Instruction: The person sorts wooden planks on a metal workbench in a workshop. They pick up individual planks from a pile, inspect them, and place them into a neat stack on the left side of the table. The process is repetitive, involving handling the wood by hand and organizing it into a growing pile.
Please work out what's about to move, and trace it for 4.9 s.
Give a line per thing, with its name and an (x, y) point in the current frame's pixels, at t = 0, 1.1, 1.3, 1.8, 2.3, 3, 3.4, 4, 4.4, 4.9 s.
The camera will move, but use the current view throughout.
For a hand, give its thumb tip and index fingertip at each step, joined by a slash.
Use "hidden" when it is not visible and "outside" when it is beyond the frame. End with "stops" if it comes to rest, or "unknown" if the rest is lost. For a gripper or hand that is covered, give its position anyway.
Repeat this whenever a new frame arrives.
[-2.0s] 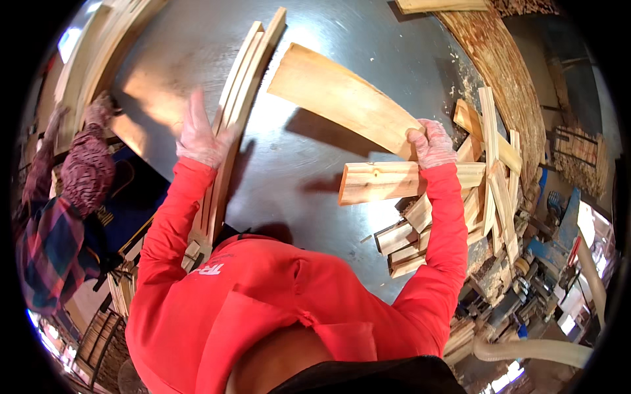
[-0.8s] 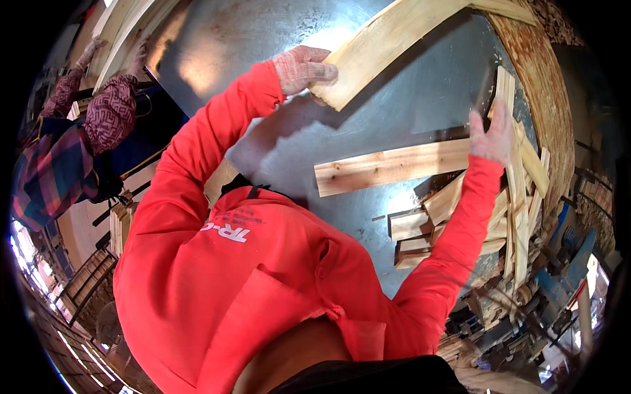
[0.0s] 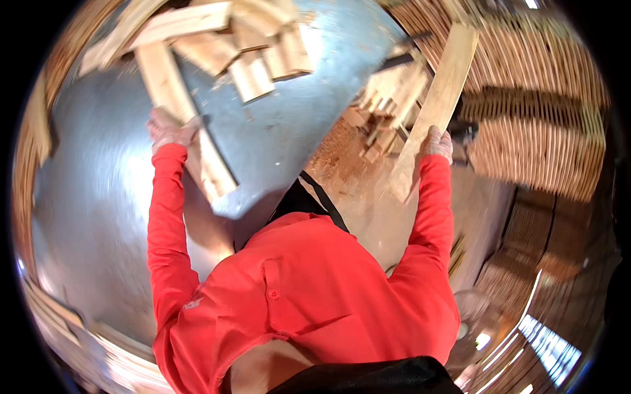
knotty pine plank: (182, 118) (201, 151) (193, 150) (152, 195) (155, 173) (165, 158) (174, 154) (176, 185) (172, 183) (137, 173)
long narrow plank: hidden hidden hidden (117, 32) (117, 32) (117, 32) (161, 73) hidden hidden hidden
pale flat plank: hidden hidden hidden hidden (134, 64) (134, 64) (134, 64) (134, 64) (154, 155) hidden
left hand: (195, 123)/(152, 115) (206, 163)/(191, 169) (207, 175)/(198, 177) (162, 200)/(161, 197) (143, 177)/(151, 178) (158, 160)/(160, 162) (154, 160)/(153, 158) (155, 162)/(126, 194) (149, 158)/(127, 196) (163, 165)/(131, 199)
right hand: (431, 127)/(431, 130) (411, 59)/(407, 51) (252, 33)/(248, 5) (147, 49)/(124, 41) (146, 169)/(144, 150) (158, 119)/(140, 95) (151, 87)/(148, 69) (134, 132)/(130, 117) (164, 150)/(163, 145) (121, 103)/(119, 79)

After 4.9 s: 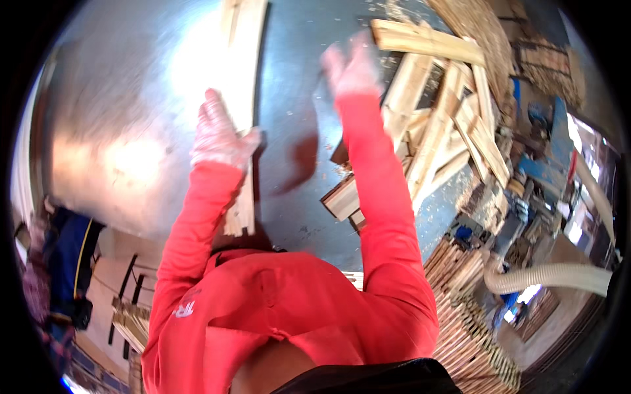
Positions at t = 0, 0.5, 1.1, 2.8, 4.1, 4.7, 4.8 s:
knotty pine plank: (240, 98) (235, 85) (224, 113) (193, 112) (116, 137) stops
yellowish plank: (429, 41) (395, 66) hidden hidden hidden hidden hidden
light pine plank: (404, 94) (404, 94) (367, 110) hidden hidden hidden hidden
bunch of bark-marked planks: hidden (432, 145) (432, 145) (418, 142) (223, 96) (231, 102) (238, 103)
tan pine plank: hidden hidden hidden hidden (52, 168) (29, 237) (29, 237)
smooth pale plank: hidden hidden hidden hidden hidden (88, 154) (114, 138)
left hand: (252, 130)/(205, 93) (236, 125)/(197, 88) (240, 126)/(196, 90) (173, 144)/(163, 115) (99, 158)/(90, 150) (87, 184)/(95, 175) (112, 178)/(118, 164)
right hand: (330, 52)/(360, 40) (362, 71)/(389, 63) (344, 126)/(386, 116) (388, 198)/(421, 178) (199, 188)/(196, 159) (221, 191)/(205, 168) (226, 191)/(210, 166)

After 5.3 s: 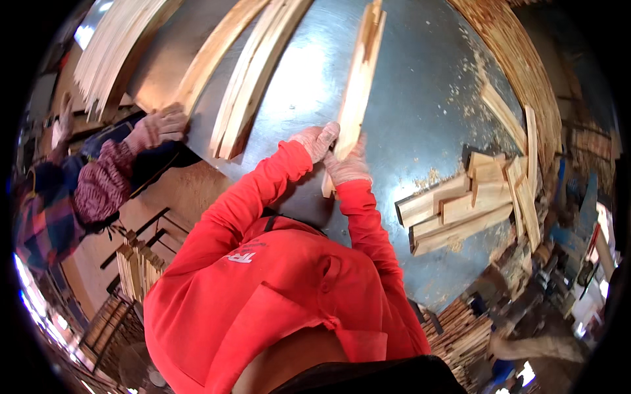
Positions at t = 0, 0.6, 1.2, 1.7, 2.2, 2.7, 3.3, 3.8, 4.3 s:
bunch of bark-marked planks: (357, 94) (365, 97) (367, 100) (364, 105) (354, 112) (337, 96) (320, 76) (293, 66) (241, 52)
left hand: (337, 128)/(337, 131) (225, 82)/(228, 85) (225, 105)/(212, 95) (336, 137)/(324, 128) (352, 141)/(328, 118) (324, 129)/(310, 111) (280, 139)/(265, 94) (260, 125)/(246, 91) (214, 103)/(196, 75)
right hand: (325, 156)/(364, 135) (338, 155)/(372, 137) (343, 157)/(370, 145) (341, 157)/(362, 148) (328, 161)/(358, 143) (421, 174)/(422, 165) (369, 57)/(372, 40) (397, 151)/(416, 139) (453, 234)/(466, 249)

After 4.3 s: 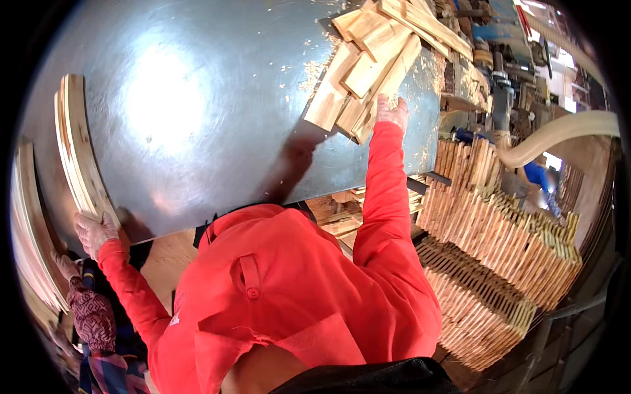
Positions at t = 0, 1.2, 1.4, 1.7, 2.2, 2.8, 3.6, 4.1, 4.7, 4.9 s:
long thin plank: hidden (285, 167) (218, 142) (113, 139) (94, 117) (134, 66) hidden hidden hidden hidden
bunch of pale planks: hidden hidden hidden hidden (325, 43) (305, 33) outside (247, 85) (226, 123) (209, 129)
slim yellowish plank: hidden hidden hidden hidden outside outside (420, 13) hidden hidden hidden
wide orange-toned plank: hidden hidden hidden hidden hidden (323, 49) (323, 49) (323, 49) (327, 62) (290, 77)
left hand: (104, 202)/(76, 202) (239, 260)/(226, 262) (215, 290)/(201, 293) (154, 244)/(146, 248) (112, 210)/(92, 213) (307, 86)/(271, 55) outside (242, 81)/(250, 87) (220, 96)/(203, 93) (206, 104)/(202, 95)
right hand: (375, 97)/(400, 99) outside (339, 12)/(340, 6) (341, 29)/(349, 28) (268, 123)/(267, 114) outside outside/(425, 11) (249, 18)/(247, 16) (303, 61)/(339, 43) (291, 60)/(301, 44)

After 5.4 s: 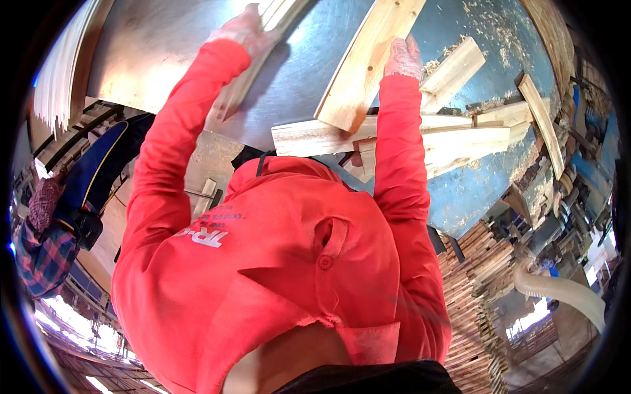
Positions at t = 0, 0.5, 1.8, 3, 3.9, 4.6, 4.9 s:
wide orange-toned plank: (370, 59) (216, 57) hidden hidden hidden hidden hidden
long plank with dark knot: (355, 133) (355, 133) (407, 127) (452, 32) outside (410, 6) hidden
bunch of long planks: hidden hidden (312, 26) outside (284, 11) outside outside
light pine plank: (449, 77) (449, 77) (449, 77) (449, 77) (401, 48) hidden hidden
left hand: (281, 34)/(255, 16) (224, 14)/outside (293, 69)/(279, 56) (326, 84)/(306, 53) (260, 76)/(245, 47) (250, 64)/(215, 36) (248, 66)/(206, 29)
right hand: (393, 35)/(397, 25) (384, 85)/(404, 49) (464, 150)/(470, 111) (461, 34)/(433, 30) (383, 45)/(427, 42) (395, 16)/(382, 6) outside

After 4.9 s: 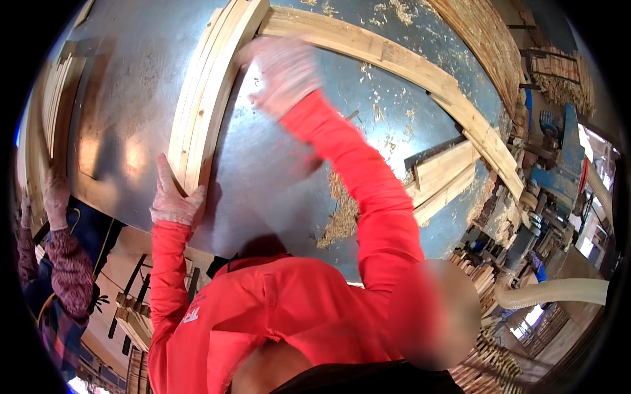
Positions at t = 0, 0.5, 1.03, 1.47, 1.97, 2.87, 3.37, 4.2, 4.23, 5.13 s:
bunch of long planks: (207, 94) (201, 112) (195, 97) (161, 101) hidden hidden hidden hidden hidden hidden
broad pinkish plank: (365, 47) (338, 95) hidden hidden hidden hidden hidden hidden hidden hidden
golden pine plank: hidden hidden (424, 75) (359, 78) (311, 121) (299, 120) (285, 116) (270, 150) (265, 149) (261, 127)
long pale plank: hidden hidden hidden hidden (475, 137) (448, 97) (380, 133) hidden hidden hidden
wide light plank: hidden hidden hidden hidden hidden hidden (456, 197) (398, 192) (396, 138) hidden
long cream plank: hidden hidden hidden hidden hidden hidden (487, 177) (487, 177) (487, 177) (393, 79)
left hand: (200, 189)/(160, 154) (191, 185)/(157, 155) (175, 195)/(142, 162) (173, 197)/(148, 168) (293, 170)/(296, 162) (289, 175)/(291, 159) (290, 171)/(281, 160) (266, 170)/(258, 152) (263, 174)/(256, 155) (260, 190)/(227, 147)
right hand: (264, 77)/(271, 43) (338, 60)/(340, 64) (404, 82)/(430, 53) (378, 98)/(384, 71) (350, 110)/(371, 60) (413, 85)/(427, 59) (352, 86)/(352, 83) (394, 194)/(419, 144) (391, 176)/(430, 121) (389, 82)/(413, 73)

